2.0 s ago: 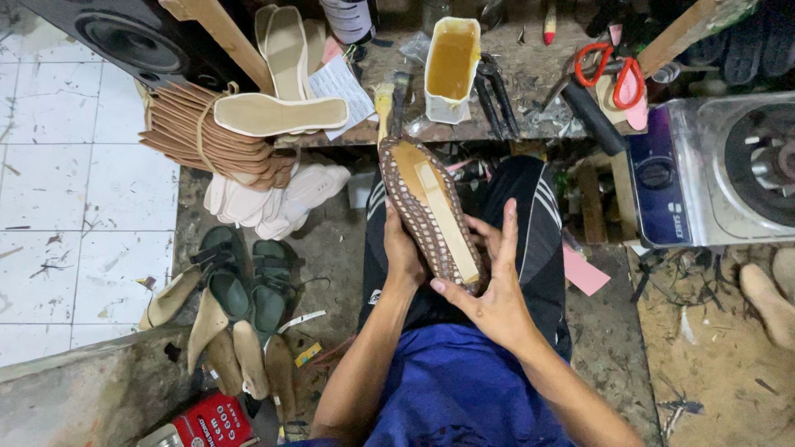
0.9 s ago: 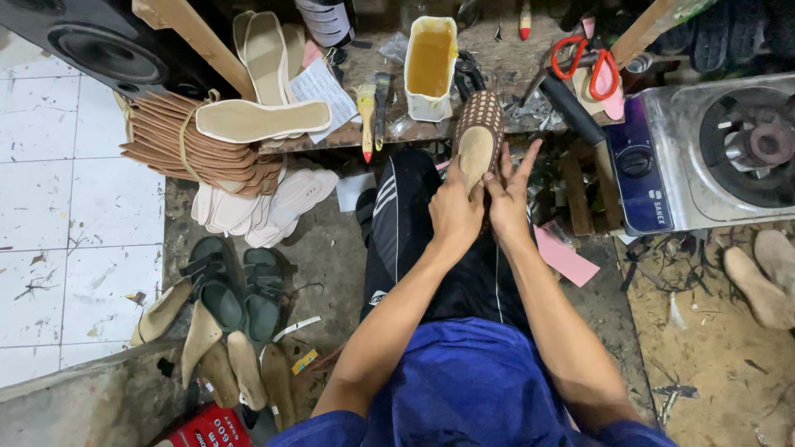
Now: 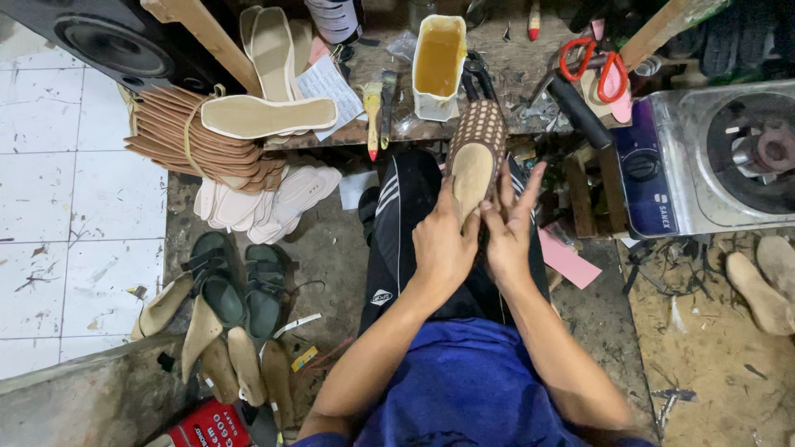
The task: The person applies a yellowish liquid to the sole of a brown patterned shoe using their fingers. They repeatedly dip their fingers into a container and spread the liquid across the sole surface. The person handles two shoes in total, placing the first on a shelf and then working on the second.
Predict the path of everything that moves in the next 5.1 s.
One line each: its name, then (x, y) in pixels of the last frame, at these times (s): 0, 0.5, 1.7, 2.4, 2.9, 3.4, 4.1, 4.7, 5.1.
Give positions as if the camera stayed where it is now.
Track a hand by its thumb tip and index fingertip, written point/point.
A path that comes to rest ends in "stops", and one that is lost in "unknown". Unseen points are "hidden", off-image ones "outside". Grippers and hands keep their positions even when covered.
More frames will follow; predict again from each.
brown woven shoe on a last: (476, 161) (469, 179) (458, 200) (466, 209) (435, 228) (479, 238) (413, 212) (403, 217) (411, 195)
left hand: (474, 213)/(446, 176) (469, 219)/(446, 191) (390, 191)/(430, 173) (395, 212)/(444, 195) (379, 190)/(423, 181) (412, 358)/(423, 239) (414, 253)/(368, 209) (407, 252)/(372, 216) (418, 237)/(383, 199)
right hand: (485, 201)/(548, 157) (477, 207)/(531, 170) (494, 259)/(562, 180) (538, 211)/(594, 108) (553, 228)/(550, 149) (557, 183)/(517, 169) (497, 110)/(479, 68) (485, 87)/(451, 68) (486, 103)/(464, 94)

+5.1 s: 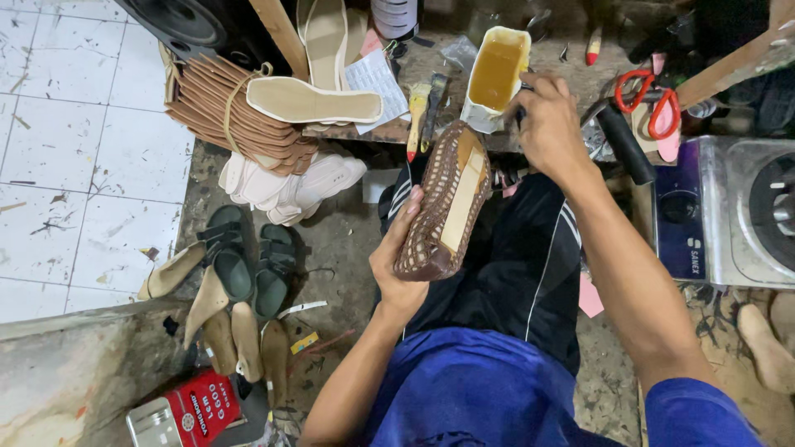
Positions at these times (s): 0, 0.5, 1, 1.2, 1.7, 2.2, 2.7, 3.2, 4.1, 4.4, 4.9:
brown woven shoe on a last: (445, 202) (460, 192) (466, 195) (467, 199) (468, 202) (467, 204) (470, 210) (470, 215) (446, 208) (433, 204) (442, 191)
left hand: (445, 245)/(417, 202) (453, 247)/(439, 216) (461, 248)/(451, 219) (464, 254)/(452, 221) (465, 255)/(456, 219) (463, 252)/(456, 216) (468, 257)/(459, 213) (468, 257)/(457, 210) (446, 240)/(427, 192) (433, 235)/(417, 193) (446, 229)/(434, 196)
right hand: (530, 120)/(510, 108) (527, 291)/(476, 216) (527, 290)/(484, 233) (526, 284)/(486, 231) (532, 282)/(488, 237) (539, 278)/(489, 238) (543, 281)/(488, 245) (526, 284)/(480, 254) (529, 129)/(518, 100) (514, 113)/(485, 96) (523, 260)/(473, 207)

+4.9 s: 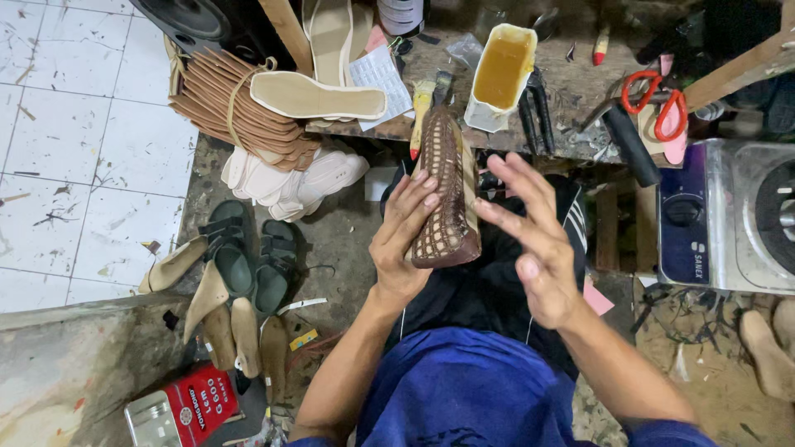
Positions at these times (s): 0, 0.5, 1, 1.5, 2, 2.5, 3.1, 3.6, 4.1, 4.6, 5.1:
brown woven shoe on a last: (445, 190) (452, 197) (460, 217) (459, 233) (457, 248) (463, 248) (460, 258) (463, 275) (464, 294) (449, 268) (434, 259)
left hand: (448, 228)/(437, 194) (460, 242)/(448, 206) (457, 244)/(452, 199) (470, 262)/(459, 204) (475, 282)/(465, 210) (471, 281)/(460, 212) (443, 252)/(431, 196) (435, 237)/(437, 198) (421, 234)/(447, 199) (401, 216)/(452, 217) (393, 226)/(422, 184)
right hand: (526, 260)/(476, 206) (526, 261)/(479, 216) (531, 261)/(480, 230) (534, 264)/(480, 234) (536, 265)/(481, 225) (522, 271)/(482, 239) (502, 253)/(475, 209) (494, 244)/(468, 202) (481, 252)/(468, 212) (527, 114)/(506, 86) (525, 117)/(515, 119)

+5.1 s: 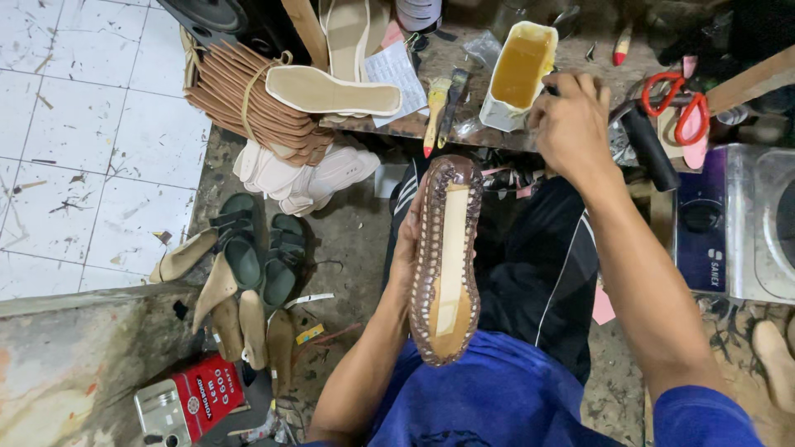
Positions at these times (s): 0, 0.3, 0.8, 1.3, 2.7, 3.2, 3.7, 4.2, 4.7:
brown woven shoe on a last: (445, 258) (458, 255) (454, 259) (453, 269) (458, 278) (454, 268) (435, 244) (453, 235) (462, 234)
left hand: (405, 224)/(435, 182) (432, 230)/(432, 176) (428, 231)/(419, 177) (423, 230)/(438, 179) (437, 220)/(454, 182) (422, 213)/(448, 198) (397, 218)/(451, 210) (414, 216)/(435, 180) (426, 227)/(435, 174)
right hand: (541, 116)/(531, 119) (506, 254)/(485, 176) (490, 241)/(489, 179) (486, 242)/(477, 190) (493, 275)/(476, 235) (493, 285)/(476, 251) (537, 111)/(510, 94) (551, 127)/(529, 115) (503, 268)/(476, 201)

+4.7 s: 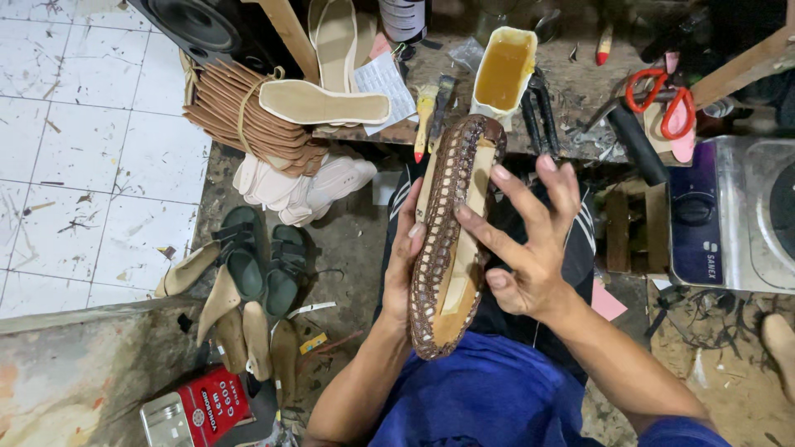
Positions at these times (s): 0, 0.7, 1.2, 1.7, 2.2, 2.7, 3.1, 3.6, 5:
brown woven shoe on a last: (452, 236) (463, 244) (464, 243) (462, 243) (465, 250) (464, 257) (463, 257) (440, 230) (462, 219)
left hand: (415, 230)/(424, 179) (426, 241)/(431, 184) (428, 236)/(436, 185) (426, 240)/(434, 184) (431, 248)/(434, 187) (428, 254)/(438, 192) (426, 256)/(437, 196) (399, 230)/(425, 197) (420, 233)/(435, 179)
right hand: (490, 267)/(463, 203) (507, 250)/(484, 201) (496, 278)/(474, 232) (489, 283)/(466, 249) (500, 270)/(477, 234) (510, 254)/(488, 218) (506, 251)/(489, 213) (525, 106)/(500, 71) (487, 274)/(463, 224)

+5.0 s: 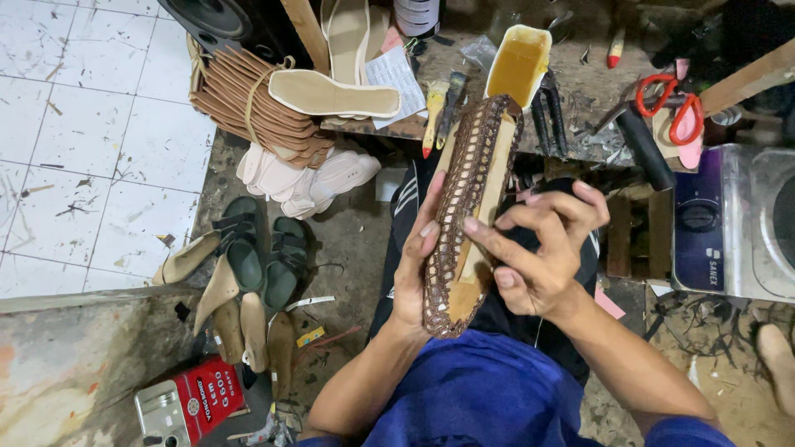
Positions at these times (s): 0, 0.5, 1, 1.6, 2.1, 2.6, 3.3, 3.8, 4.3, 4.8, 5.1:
brown woven shoe on a last: (470, 215) (470, 216) (470, 218) (466, 221) (466, 222) (467, 222) (465, 220) (464, 219) (485, 205) (431, 219) (435, 218)
left hand: (427, 226)/(444, 174) (431, 220)/(449, 172) (433, 217)/(451, 172) (432, 216)/(450, 174) (435, 217)/(455, 170) (436, 222)/(449, 175) (438, 225)/(444, 173) (433, 215)/(449, 172) (490, 268)/(432, 181) (457, 266)/(388, 211) (469, 260)/(406, 215)
right hand: (494, 269)/(471, 219) (491, 286)/(466, 236) (493, 292)/(466, 245) (489, 293)/(462, 254) (485, 294)/(461, 262) (491, 272)/(469, 240) (495, 257)/(472, 232) (512, 286)/(478, 251) (642, 158)/(586, 138) (544, 115)/(518, 86) (551, 101)/(526, 97)

